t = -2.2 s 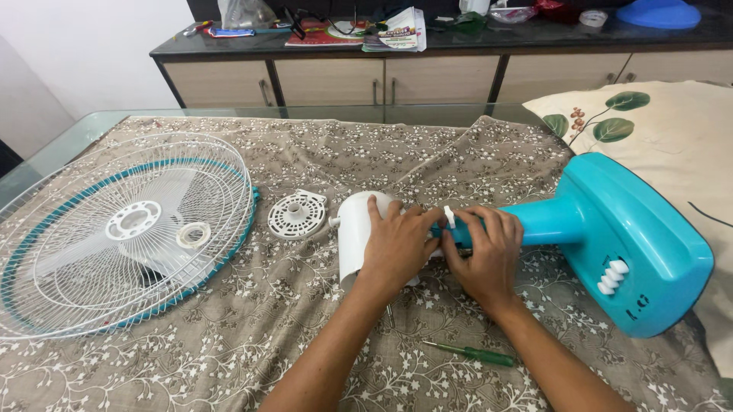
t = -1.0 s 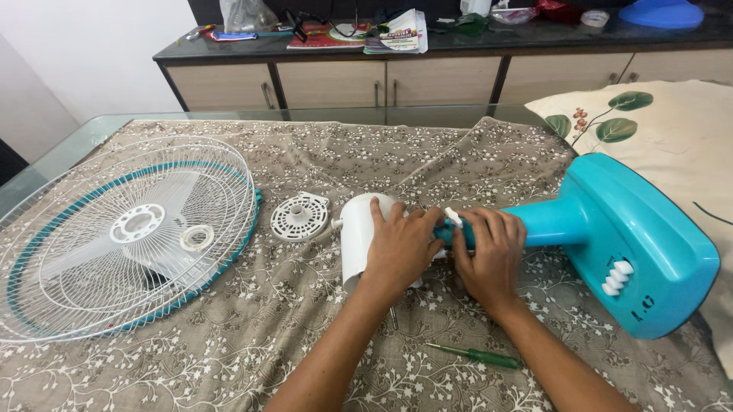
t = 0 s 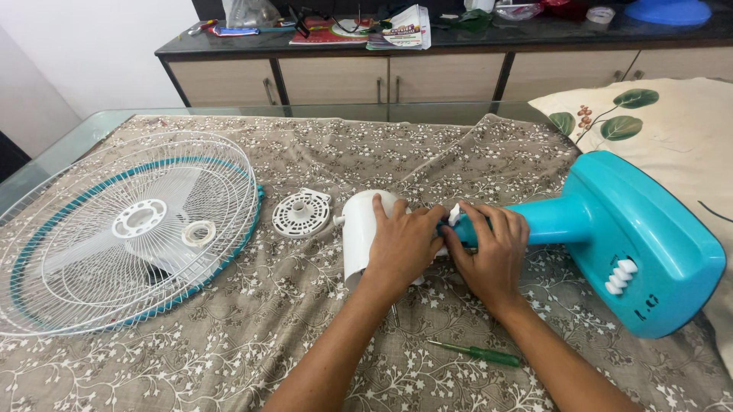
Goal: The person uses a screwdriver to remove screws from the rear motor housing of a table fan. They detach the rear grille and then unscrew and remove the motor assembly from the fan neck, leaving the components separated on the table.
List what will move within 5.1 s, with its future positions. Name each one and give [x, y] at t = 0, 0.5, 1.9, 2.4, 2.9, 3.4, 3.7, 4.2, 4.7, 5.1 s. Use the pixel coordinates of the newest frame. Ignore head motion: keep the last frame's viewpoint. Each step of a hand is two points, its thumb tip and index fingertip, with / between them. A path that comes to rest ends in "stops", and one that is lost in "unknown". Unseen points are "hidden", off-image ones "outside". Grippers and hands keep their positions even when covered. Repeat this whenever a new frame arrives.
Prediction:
right hand: [446, 232]/[462, 204] [461, 222]/[464, 204] [462, 223]/[461, 204] [462, 222]/[466, 207] [461, 226]/[464, 210] [462, 222]/[466, 211] [465, 221]/[468, 209] [456, 232]/[465, 212] [460, 224]/[465, 211] [463, 221]/[468, 209]

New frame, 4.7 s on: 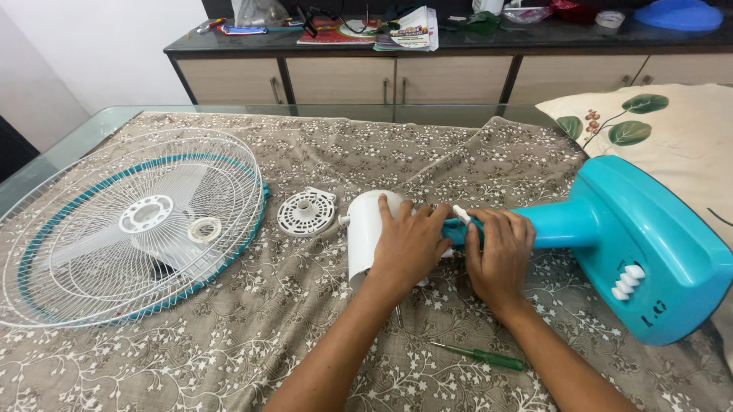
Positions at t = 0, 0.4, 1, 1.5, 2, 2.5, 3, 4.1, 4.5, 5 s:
white wing knob bolt: [462, 214] [463, 215] [463, 215] [463, 214] [463, 216] [466, 213] [457, 220] [294, 243] [267, 266] hidden
teal table fan body with white motor: [545, 225] [545, 225] [545, 226] [546, 227] [545, 226] [546, 226] [546, 226] [532, 230] [525, 234] [523, 235]
left hand: [449, 242]/[445, 210] [448, 243]/[444, 207] [449, 238]/[452, 214] [449, 242]/[442, 216] [449, 241]/[451, 210] [449, 243]/[447, 209] [460, 243]/[446, 208] [296, 252]/[288, 246] [261, 275]/[256, 271] [268, 273]/[253, 276]
right hand: [467, 225]/[471, 212] [469, 223]/[475, 210] [457, 232]/[473, 214] [469, 224]/[478, 213] [467, 228]/[472, 211] [469, 224]/[474, 211] [470, 228]/[468, 214] [457, 237]/[458, 225] stops

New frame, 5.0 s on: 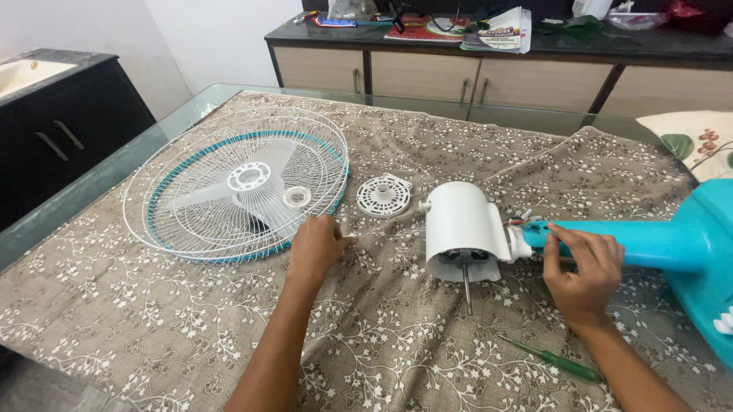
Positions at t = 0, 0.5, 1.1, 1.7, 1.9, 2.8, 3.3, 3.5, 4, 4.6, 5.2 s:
green-handled screwdriver: [552, 359] [552, 359] [552, 359] [552, 359] [552, 359] [622, 278] [572, 212] [570, 208] stops
teal table fan body with white motor: [628, 245] [643, 242] [647, 241] [637, 244] [634, 241] [636, 235] stops
left hand: [353, 242]/[339, 243] [416, 238]/[408, 245] [545, 268]/[557, 283] [515, 237]/[536, 244] [515, 239]/[531, 240] [524, 237]/[542, 232] stops
right hand: [550, 237]/[551, 229] [559, 244]/[559, 234] [575, 254]/[570, 266] [559, 255]/[575, 269] [568, 325]/[574, 315] [611, 293]/[618, 278] [566, 213]/[573, 198] [567, 214]/[572, 197] [569, 210]/[572, 196] [570, 211]/[577, 200] [551, 207]/[557, 194]

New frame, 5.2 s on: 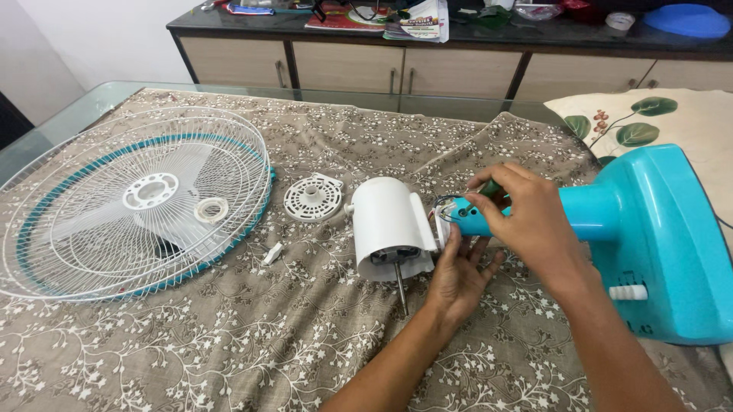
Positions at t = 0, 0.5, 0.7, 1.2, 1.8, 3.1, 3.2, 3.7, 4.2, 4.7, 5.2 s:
green-handled screwdriver: [487, 192] [486, 195] [480, 199] [489, 196] [492, 192] [478, 190] stops
right hand: [469, 199]/[473, 184] [472, 204]/[464, 177] [469, 208]/[455, 179] [470, 201]/[469, 173] [480, 191]/[490, 178] [469, 202]/[474, 180] [467, 201]/[474, 181] [492, 203]/[486, 177] [471, 204]/[473, 184] [476, 200]/[470, 179] [469, 203]/[475, 177]

